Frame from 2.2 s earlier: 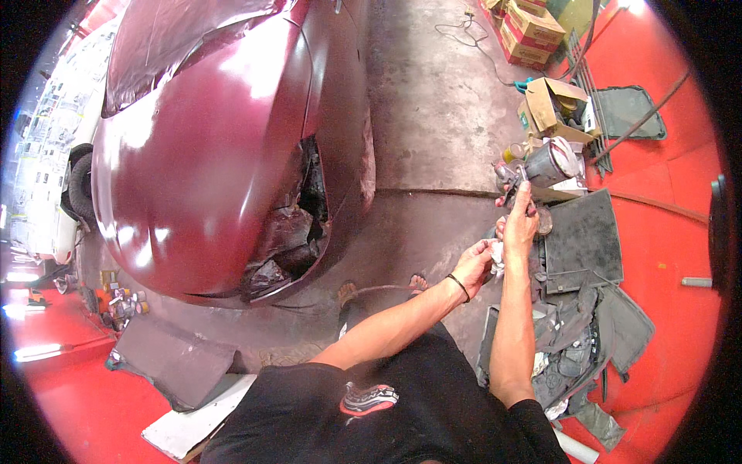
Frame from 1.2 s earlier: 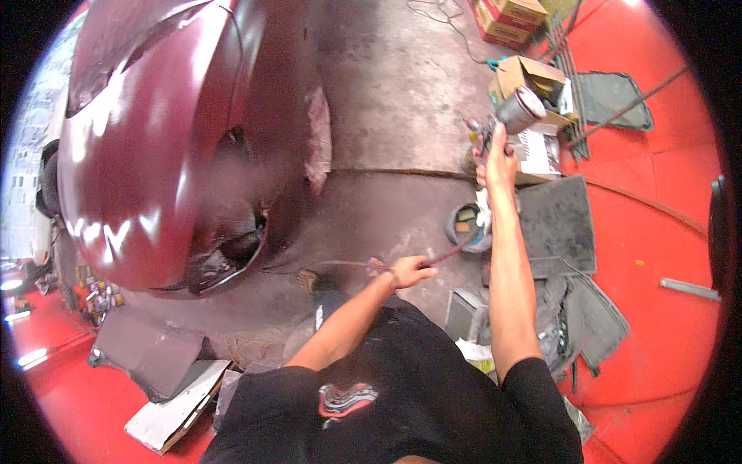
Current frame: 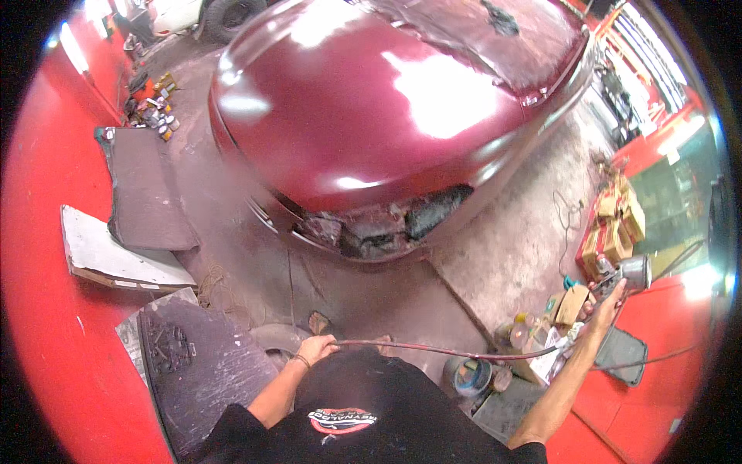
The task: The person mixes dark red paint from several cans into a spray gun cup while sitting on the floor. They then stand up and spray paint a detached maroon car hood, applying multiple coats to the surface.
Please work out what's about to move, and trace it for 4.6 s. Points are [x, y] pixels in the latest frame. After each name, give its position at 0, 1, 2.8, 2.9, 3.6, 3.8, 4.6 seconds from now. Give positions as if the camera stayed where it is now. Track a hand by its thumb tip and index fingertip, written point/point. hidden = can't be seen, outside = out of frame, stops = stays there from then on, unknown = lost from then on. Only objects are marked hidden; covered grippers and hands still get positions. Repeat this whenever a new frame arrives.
spray gun with metal cup: [617, 281] outside [90, 293] [93, 292] [58, 231] [65, 211] [94, 131]
red air hose: [446, 351] [361, 228] hidden hidden [168, 333] [185, 309] [287, 228]
left hand: [339, 349]/[332, 344] [275, 327]/[289, 333] [56, 270]/[47, 246] [56, 268]/[48, 247] [142, 304]/[155, 256] [194, 277]/[220, 243] [296, 324]/[293, 322]
right hand: [624, 280]/[603, 278] outside/[250, 2] [105, 310]/[139, 307] [107, 308]/[138, 304] [63, 227]/[85, 250] [61, 208]/[87, 219] [90, 132]/[113, 143]

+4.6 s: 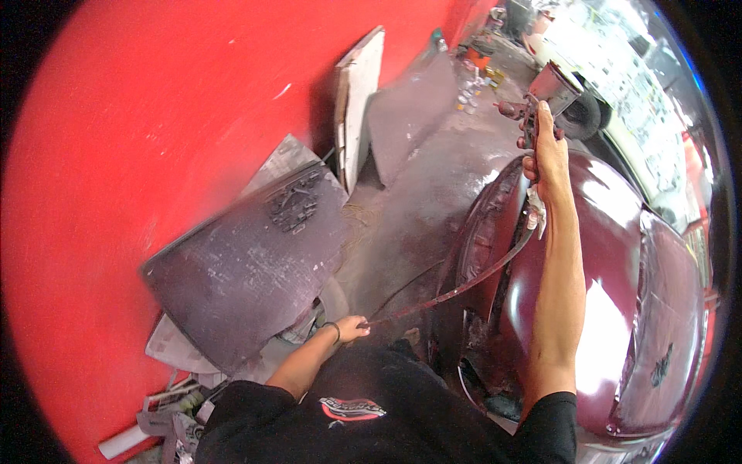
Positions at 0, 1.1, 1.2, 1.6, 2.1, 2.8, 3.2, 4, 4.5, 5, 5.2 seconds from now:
spray gun with metal cup: [540, 104] [667, 247] [672, 257] [674, 262] [632, 208] [634, 227] [670, 279] [640, 243] [605, 233] [670, 315] [679, 338]
red air hose: [454, 292] [553, 323] [558, 326] [556, 339] [509, 327] [504, 335] [534, 344] [490, 343] [453, 350] [517, 363] [529, 367]
left hand: [369, 333]/[366, 326] [457, 303]/[463, 295] [469, 308]/[475, 299] [467, 311]/[472, 304] [384, 312]/[393, 303] [377, 311]/[387, 302] [434, 318]/[440, 308] [365, 298]/[372, 292] [328, 292]/[332, 286] [412, 307]/[419, 297] [435, 317]/[442, 308]
right hand: [545, 105]/[528, 127] [667, 243]/[658, 259] [673, 255]/[663, 270] [674, 256]/[666, 272] [633, 202]/[625, 221] [636, 222]/[626, 240] [670, 272]/[658, 287] [638, 237]/[627, 255] [607, 231]/[594, 252] [671, 311]/[656, 328] [680, 331]/[664, 350]

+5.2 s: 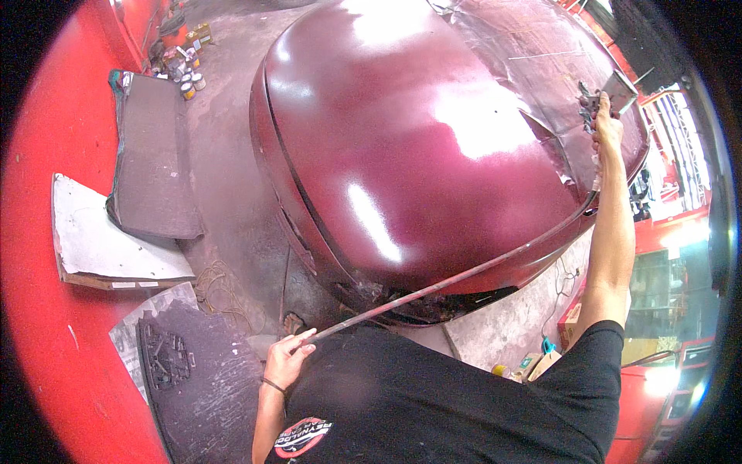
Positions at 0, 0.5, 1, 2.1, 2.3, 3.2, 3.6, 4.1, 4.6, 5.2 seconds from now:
spray gun with metal cup: [605, 100] [541, 80] [382, 131] [588, 132] [537, 131] [559, 174] [622, 169] [532, 171] [432, 253] [631, 203]
red air hose: [446, 282] [429, 292] [382, 321] [426, 307] [409, 313] [429, 320] [468, 311] [418, 336] [377, 360] [477, 323]
left hand: [313, 348]/[312, 331] [286, 358]/[285, 346] [255, 376]/[253, 366] [300, 352]/[299, 342] [278, 360]/[278, 352] [289, 367]/[288, 359] [350, 371]/[348, 360] [308, 384]/[305, 375] [284, 394]/[281, 387] [357, 366]/[355, 358]
right hand: [600, 92]/[594, 121] [536, 76]/[536, 107] [391, 135]/[400, 163] [583, 131]/[575, 157] [530, 134]/[525, 162] [560, 179]/[545, 203] [613, 161]/[603, 179] [524, 182]/[518, 197] [436, 280]/[429, 274] [627, 200]/[614, 217]

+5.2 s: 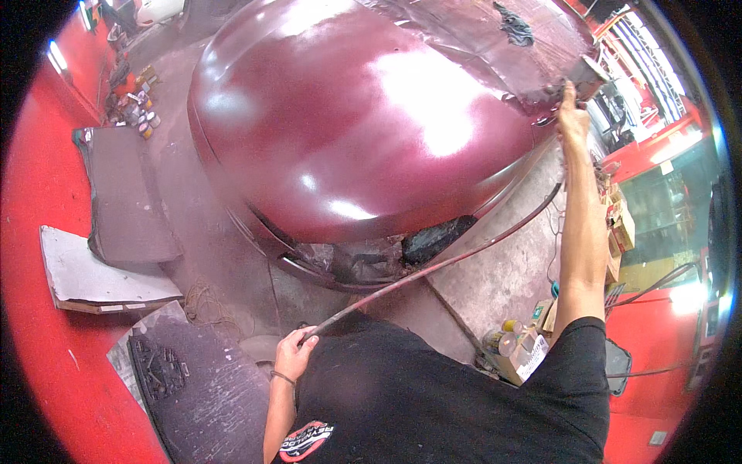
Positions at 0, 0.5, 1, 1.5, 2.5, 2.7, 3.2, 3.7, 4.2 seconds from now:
spray gun with metal cup: [573, 86] [487, 81] [365, 205] [581, 125] [331, 247] [435, 198] [610, 144] [479, 207] [537, 201]
red air hose: [438, 267] [411, 294] [372, 339] [442, 287] [344, 336] [378, 328] [443, 297] [384, 336] [409, 327]
left hand: [315, 338]/[313, 330] [290, 364]/[289, 356] [265, 390]/[262, 383] [309, 344]/[311, 335] [261, 381]/[259, 375] [274, 373]/[272, 366] [318, 359]/[318, 350] [276, 370]/[274, 363] [289, 362]/[287, 354]
right hand: [564, 81]/[562, 110] [476, 82]/[477, 111] [366, 223]/[364, 241] [574, 126]/[571, 146] [347, 266]/[347, 273] [434, 218]/[425, 232] [597, 138]/[592, 159] [470, 238]/[462, 247] [534, 215]/[522, 236]

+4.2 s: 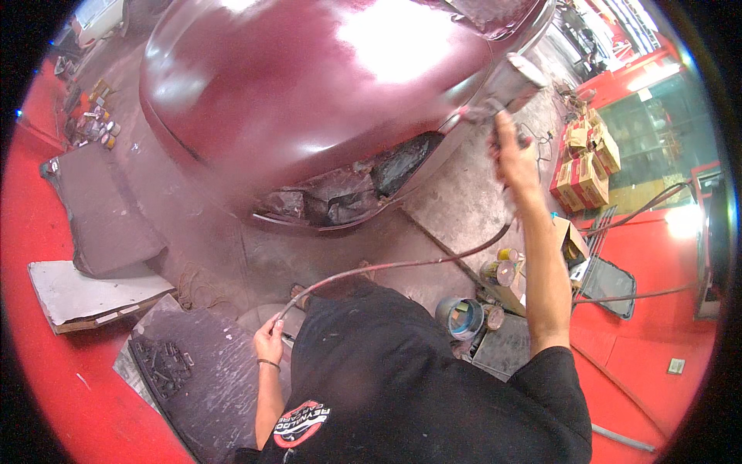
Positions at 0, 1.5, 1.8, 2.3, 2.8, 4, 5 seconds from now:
spray gun with metal cup: [501, 102] [567, 160] [578, 186] [445, 327] [385, 319] [149, 234] [99, 129]
red air hose: [397, 264] [397, 277] [359, 270] [261, 311] [230, 333] [140, 219] [98, 104]
left hand: [280, 322]/[277, 315] [264, 327]/[262, 319] [229, 308]/[228, 304] [156, 270]/[157, 268] [131, 279]/[128, 275] [90, 164]/[88, 167] [82, 75]/[82, 72]
right hand: [500, 116]/[493, 143] [554, 165]/[540, 174] [580, 195]/[559, 189] [427, 323]/[417, 324] [366, 330]/[360, 336] [135, 244]/[136, 246] [86, 135]/[90, 138]

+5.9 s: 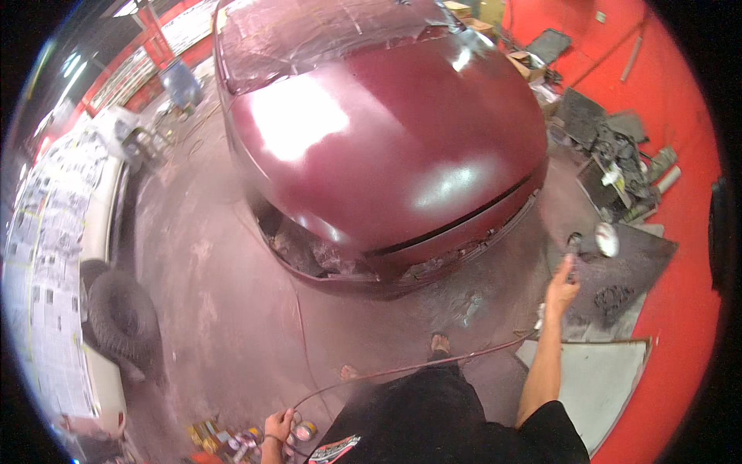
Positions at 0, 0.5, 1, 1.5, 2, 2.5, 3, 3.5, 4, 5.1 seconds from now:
spray gun with metal cup: [586, 247] [421, 309] [583, 313] [571, 154] [425, 12] [560, 183] [482, 108] [359, 51] [520, 278] [283, 38]
red air hose: [415, 367] [292, 383] [343, 351] [340, 288] [330, 213] [317, 295] [297, 280] [319, 260] [299, 317] [285, 236]
left hand: [290, 411]/[289, 413] [180, 348]/[175, 357] [205, 317]/[192, 323] [198, 286]/[185, 295] [175, 266]/[168, 280] [199, 243]/[185, 250] [190, 247]/[181, 257] [183, 254]/[177, 266] [202, 241]/[192, 250] [170, 249]/[166, 261]
right hand: [567, 257]/[559, 271] [416, 330]/[404, 336] [584, 297]/[568, 304] [551, 141]/[541, 161] [424, 7]/[421, 24] [552, 171]/[541, 195] [471, 104]/[470, 132] [358, 24]/[358, 48] [511, 262]/[491, 286] [279, 18]/[284, 38]

